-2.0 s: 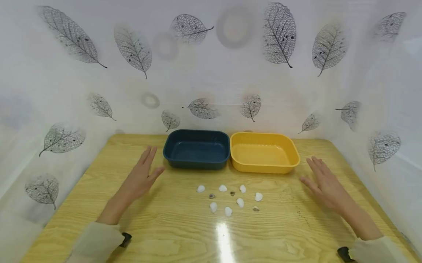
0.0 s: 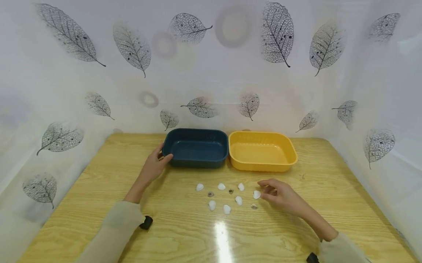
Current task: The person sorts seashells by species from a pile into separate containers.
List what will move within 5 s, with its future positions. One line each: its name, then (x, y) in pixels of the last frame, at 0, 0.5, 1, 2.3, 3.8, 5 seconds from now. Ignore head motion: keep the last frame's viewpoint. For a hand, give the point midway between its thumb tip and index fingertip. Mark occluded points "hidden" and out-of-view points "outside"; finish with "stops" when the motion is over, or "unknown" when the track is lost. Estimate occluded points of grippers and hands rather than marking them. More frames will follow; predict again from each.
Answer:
white seashell: (256, 194) (256, 194) (256, 195) (257, 193) (260, 158) (226, 148)
right hand: (259, 190) (256, 194) (254, 194) (256, 195) (262, 160) (228, 148)

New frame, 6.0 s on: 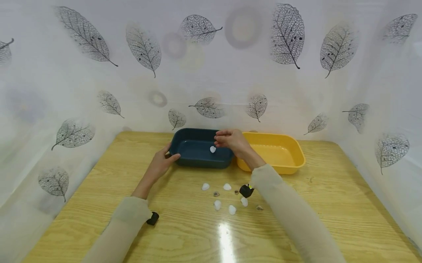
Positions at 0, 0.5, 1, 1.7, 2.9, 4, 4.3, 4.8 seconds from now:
right hand: (216, 136) (224, 140) (237, 159) (250, 173) (247, 187) (247, 190) stops

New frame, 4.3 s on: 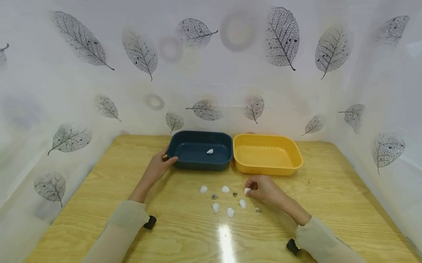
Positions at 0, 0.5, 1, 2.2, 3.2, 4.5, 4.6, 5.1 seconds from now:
white seashell: (247, 191) (248, 191) (248, 192) (237, 168) (223, 146) (212, 147) stops
right hand: (246, 192) (246, 194) (248, 194) (237, 171) (224, 146) (228, 141) (229, 143) (234, 154)

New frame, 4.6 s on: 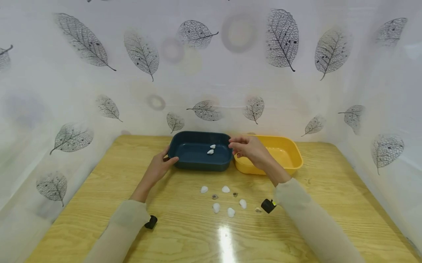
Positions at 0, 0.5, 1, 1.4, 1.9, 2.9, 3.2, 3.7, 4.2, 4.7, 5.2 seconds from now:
white seashell: (243, 204) (243, 204) (243, 204) (243, 204) (243, 204) (243, 204) (243, 204) (243, 204) (244, 202) (246, 198) (243, 190)
right hand: (229, 143) (234, 154) (242, 169) (245, 181) (244, 194) (242, 204) (241, 205) (243, 206) (244, 204) (245, 201) (241, 192)

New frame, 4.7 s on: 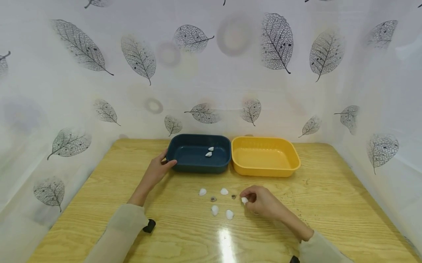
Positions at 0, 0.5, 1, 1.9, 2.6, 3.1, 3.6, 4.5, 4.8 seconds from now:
white seashell: (245, 200) (241, 192) (232, 178) (215, 152) (207, 147) (191, 151) stops
right hand: (243, 203) (239, 194) (230, 179) (213, 152) (204, 146) (205, 144) (211, 146) (223, 167) (225, 172)

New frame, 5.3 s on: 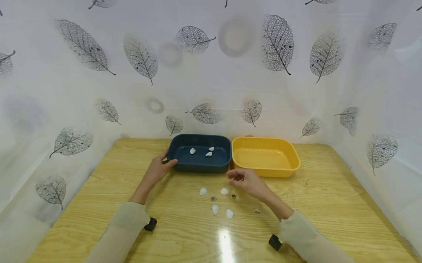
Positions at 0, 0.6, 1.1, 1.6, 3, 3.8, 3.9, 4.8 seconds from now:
white seashell: (224, 191) (224, 191) (224, 191) (224, 191) (224, 192) (225, 191) (225, 191) (215, 158)
right hand: (228, 179) (225, 187) (224, 190) (223, 191) (224, 194) (224, 194) (224, 194) (214, 160)

